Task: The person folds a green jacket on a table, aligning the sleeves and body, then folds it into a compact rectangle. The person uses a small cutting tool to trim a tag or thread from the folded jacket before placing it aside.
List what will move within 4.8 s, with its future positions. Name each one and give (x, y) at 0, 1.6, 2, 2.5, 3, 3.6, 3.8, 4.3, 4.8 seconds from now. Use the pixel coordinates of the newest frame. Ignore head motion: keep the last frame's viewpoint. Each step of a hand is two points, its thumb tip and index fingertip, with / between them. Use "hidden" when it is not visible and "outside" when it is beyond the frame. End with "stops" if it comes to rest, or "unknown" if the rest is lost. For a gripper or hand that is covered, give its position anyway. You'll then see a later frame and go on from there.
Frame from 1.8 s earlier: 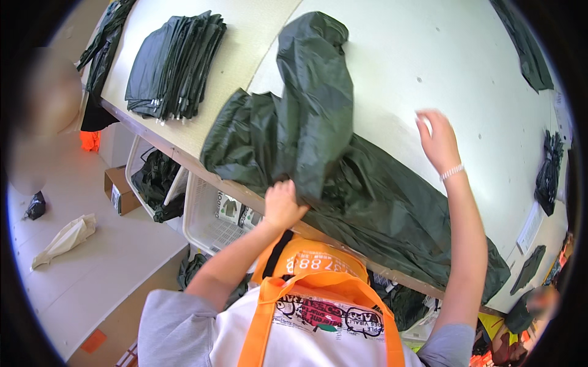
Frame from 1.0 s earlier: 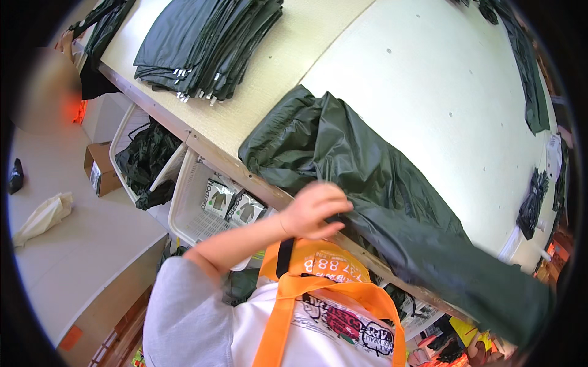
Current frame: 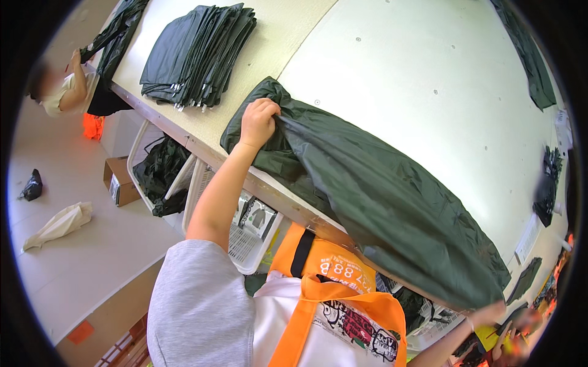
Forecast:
dark green jacket: (377, 193) (384, 209) (372, 198) (395, 209) (393, 203) (436, 228) (438, 231) (448, 243) (445, 238)
left hand: (270, 113)/(276, 113) (296, 110)/(294, 98) (238, 130)/(234, 130) (331, 168)/(328, 139) (308, 126)/(297, 97) (435, 237)/(454, 213) (428, 235)/(447, 211) (422, 230)/(442, 207) (422, 234)/(442, 209)
right hand: (499, 303)/(500, 305) (517, 278)/(521, 275) (510, 251)/(514, 243) (482, 269)/(476, 270) (465, 258)/(480, 249) (483, 273)/(489, 273) (477, 300)/(478, 304) (491, 304)/(492, 301) (492, 295)/(497, 294)

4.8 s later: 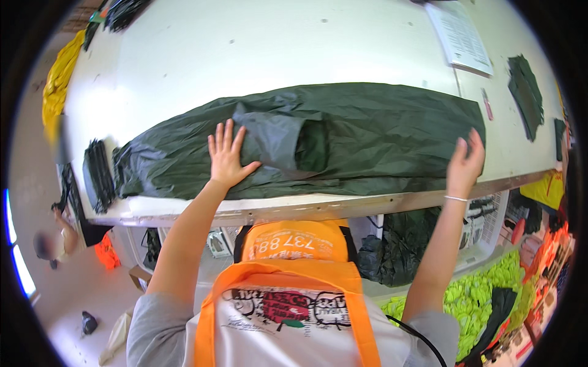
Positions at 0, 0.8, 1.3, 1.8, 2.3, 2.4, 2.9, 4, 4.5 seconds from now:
dark green jacket: (308, 139) (257, 133) (229, 136) (182, 152) (193, 145) (194, 145) (191, 158) (162, 170) (156, 178)
left hand: (257, 162)/(242, 127) (277, 144)/(259, 119) (278, 138)/(259, 114) (277, 152)/(261, 133) (243, 176)/(242, 162) (234, 196)/(245, 182) (186, 204)/(194, 205) (124, 209)/(127, 207) (126, 205)/(128, 202)
right hand: (458, 141)/(468, 133) (404, 163)/(415, 172) (186, 82)/(202, 60) (142, 144)/(137, 138) (202, 97)/(219, 97) (205, 100)/(221, 98) (190, 120)/(192, 114) (136, 167)/(126, 156) (110, 164)/(118, 160)

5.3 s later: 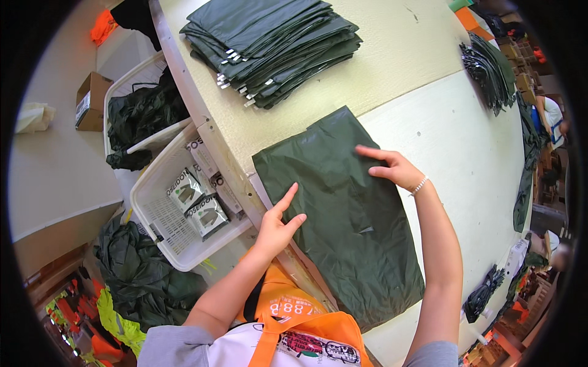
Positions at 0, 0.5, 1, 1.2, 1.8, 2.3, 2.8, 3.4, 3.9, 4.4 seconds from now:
dark green jacket: (340, 216) (349, 241) (345, 232) (345, 219) (345, 240) (345, 243) (341, 240) (374, 257) stops
left hand: (303, 216)/(294, 184) (280, 272)/(303, 257) (285, 211)/(283, 201) (280, 183)/(283, 191) (314, 204)/(318, 169) (321, 196)/(318, 162) (323, 209)/(337, 182) (348, 224)/(350, 200) (302, 211)/(304, 219) (373, 297)/(396, 276)
right hand: (370, 173)/(360, 142) (389, 219)/(393, 198) (370, 167)/(367, 168) (377, 155)/(375, 161) (356, 173)/(360, 180) (350, 176)/(354, 183) (422, 271)/(419, 275) (361, 284)/(381, 268) (356, 281)/(378, 265) (394, 312)/(391, 303)

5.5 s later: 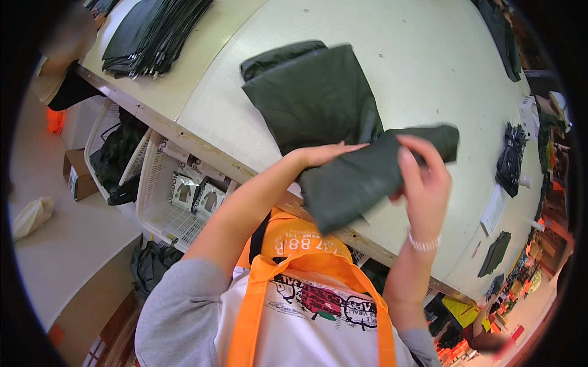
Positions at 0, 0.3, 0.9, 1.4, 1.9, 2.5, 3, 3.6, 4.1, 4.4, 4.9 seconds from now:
dark green jacket: (340, 138) (326, 133) (329, 133) (328, 136) (323, 133) (343, 83) (331, 160) (339, 148) (329, 162) stops
left hand: (346, 139)/(355, 132) (311, 131)/(331, 136) (286, 140)/(296, 154) (290, 165)/(279, 149) (275, 124)/(247, 98) (297, 46)/(291, 35) (267, 209)/(278, 202) (314, 146)/(292, 106) (269, 211)/(269, 200) (266, 214)/(260, 209) (311, 195)/(315, 174)
right hand: (400, 148)/(401, 137) (322, 79)/(331, 76) (364, 160)/(368, 166) (384, 85)/(391, 98) (381, 89)/(381, 79) (406, 84)/(407, 65) (363, 223)/(357, 212) (357, 164)/(400, 158) (346, 182)/(386, 177) unknown

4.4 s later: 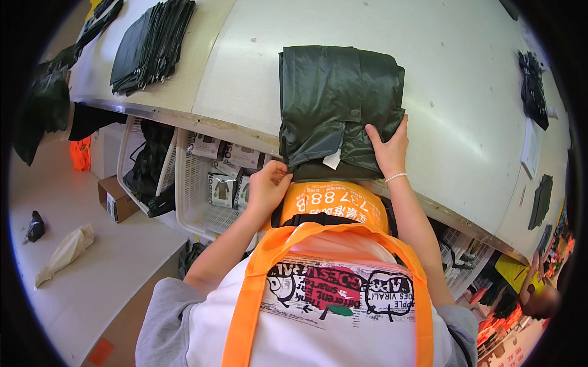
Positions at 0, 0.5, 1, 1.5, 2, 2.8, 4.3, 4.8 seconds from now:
dark green jacket: (342, 110) (343, 110) (334, 107) (353, 107) (352, 107) (335, 110) (332, 126) (318, 108)
small pink thread snips: (522, 196) (522, 196) (522, 196) (521, 188) (446, 125) (343, 134) (475, 163) (475, 163)
left hand: (292, 177)/(285, 174) (331, 144)/(327, 119) (306, 142)/(303, 135) (325, 137)/(323, 132) (326, 132)/(326, 138) (334, 133)/(330, 140) (306, 168)/(283, 139) (295, 152)/(267, 136)

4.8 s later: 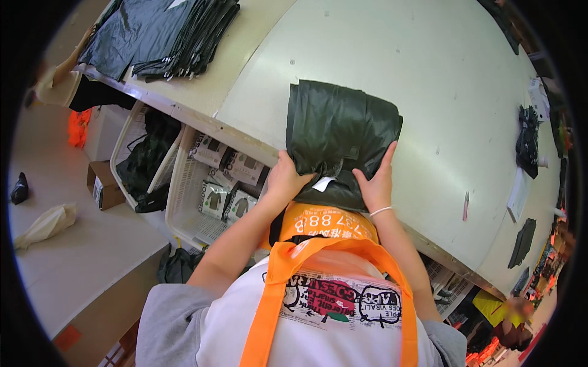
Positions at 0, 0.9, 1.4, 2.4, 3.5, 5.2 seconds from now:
dark green jacket: (342, 142) (342, 156) (331, 129) hidden (301, 142) hidden
small pink thread snips: (466, 206) (466, 206) (466, 206) (466, 206) (461, 205) (370, 144)
left hand: (312, 179)/(287, 159) (301, 191)/(285, 168) (274, 110)/(279, 77) unknown
right hand: (358, 171)/(399, 144) (359, 87)/(362, 95) (384, 119)/(383, 125) (375, 141)/(377, 140) (459, 205)/(465, 204) (359, 145)/(361, 140)

